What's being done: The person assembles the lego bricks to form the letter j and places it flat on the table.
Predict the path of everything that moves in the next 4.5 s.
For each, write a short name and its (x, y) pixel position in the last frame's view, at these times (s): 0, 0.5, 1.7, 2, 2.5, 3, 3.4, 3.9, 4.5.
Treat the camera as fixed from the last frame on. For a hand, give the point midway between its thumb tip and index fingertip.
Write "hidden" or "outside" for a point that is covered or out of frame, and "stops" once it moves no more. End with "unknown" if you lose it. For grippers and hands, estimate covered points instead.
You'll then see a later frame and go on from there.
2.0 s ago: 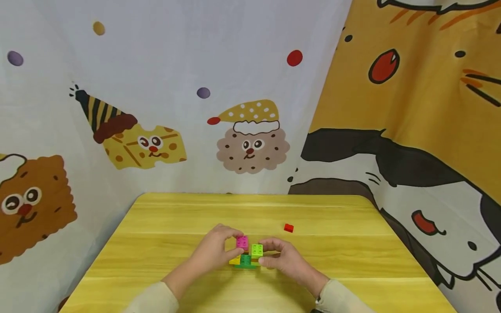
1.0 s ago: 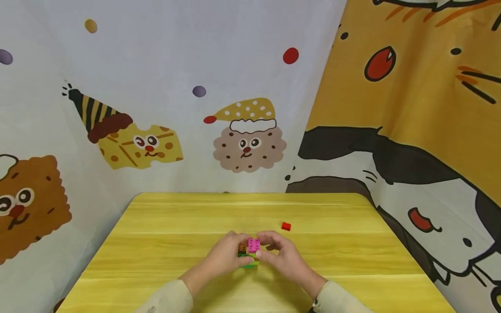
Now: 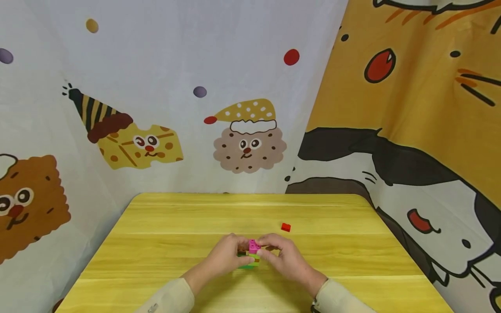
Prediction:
brown square lego brick: (242, 250) (242, 250) (242, 250) (242, 250) (242, 248) (263, 248) (274, 250) (266, 230) (259, 234)
left hand: (256, 256) (255, 257) (238, 262) stops
right hand: (259, 251) (257, 252) (260, 238) (261, 238) (249, 244) (264, 251) (276, 253) (269, 231) (261, 235)

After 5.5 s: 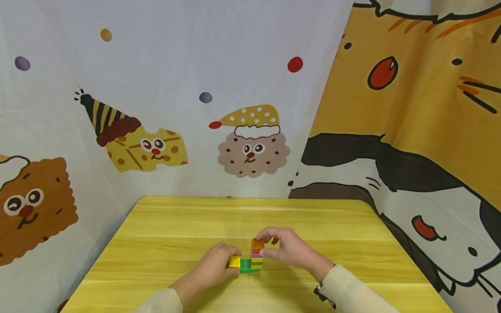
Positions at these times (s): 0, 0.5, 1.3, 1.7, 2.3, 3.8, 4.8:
pink square lego brick: (256, 255) (256, 255) (264, 254) (265, 254) (265, 256) (264, 238) (264, 245)
brown square lego brick: (258, 246) (264, 246) (266, 246) (266, 246) (266, 247) (265, 230) (266, 241)
left hand: (241, 266) (248, 267) (251, 267) (251, 266) (252, 267) (250, 262) (252, 270)
right hand: (260, 248) (265, 248) (267, 251) (266, 253) (266, 255) (266, 236) (265, 243)

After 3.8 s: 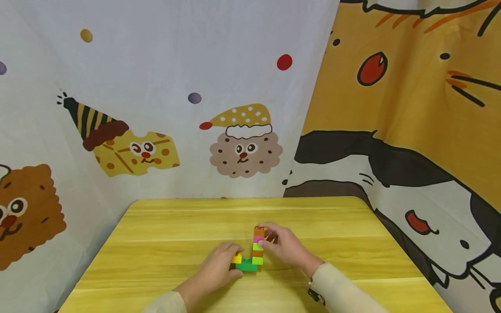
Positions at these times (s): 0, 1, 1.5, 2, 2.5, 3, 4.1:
brown square lego brick: (259, 231) (260, 242) stops

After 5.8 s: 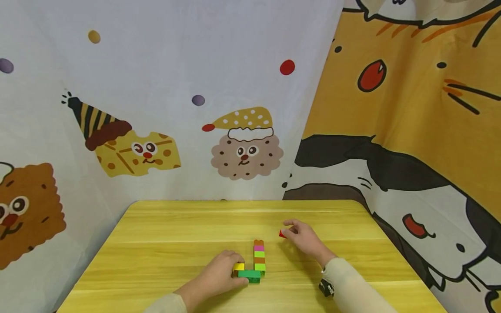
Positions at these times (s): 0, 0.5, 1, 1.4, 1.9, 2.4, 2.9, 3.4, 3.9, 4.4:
small red lego brick: (283, 234) (283, 234) (282, 233) (273, 233) (261, 234) stops
right hand: (284, 229) (290, 232) (284, 231) (276, 233) (264, 233) (262, 234) stops

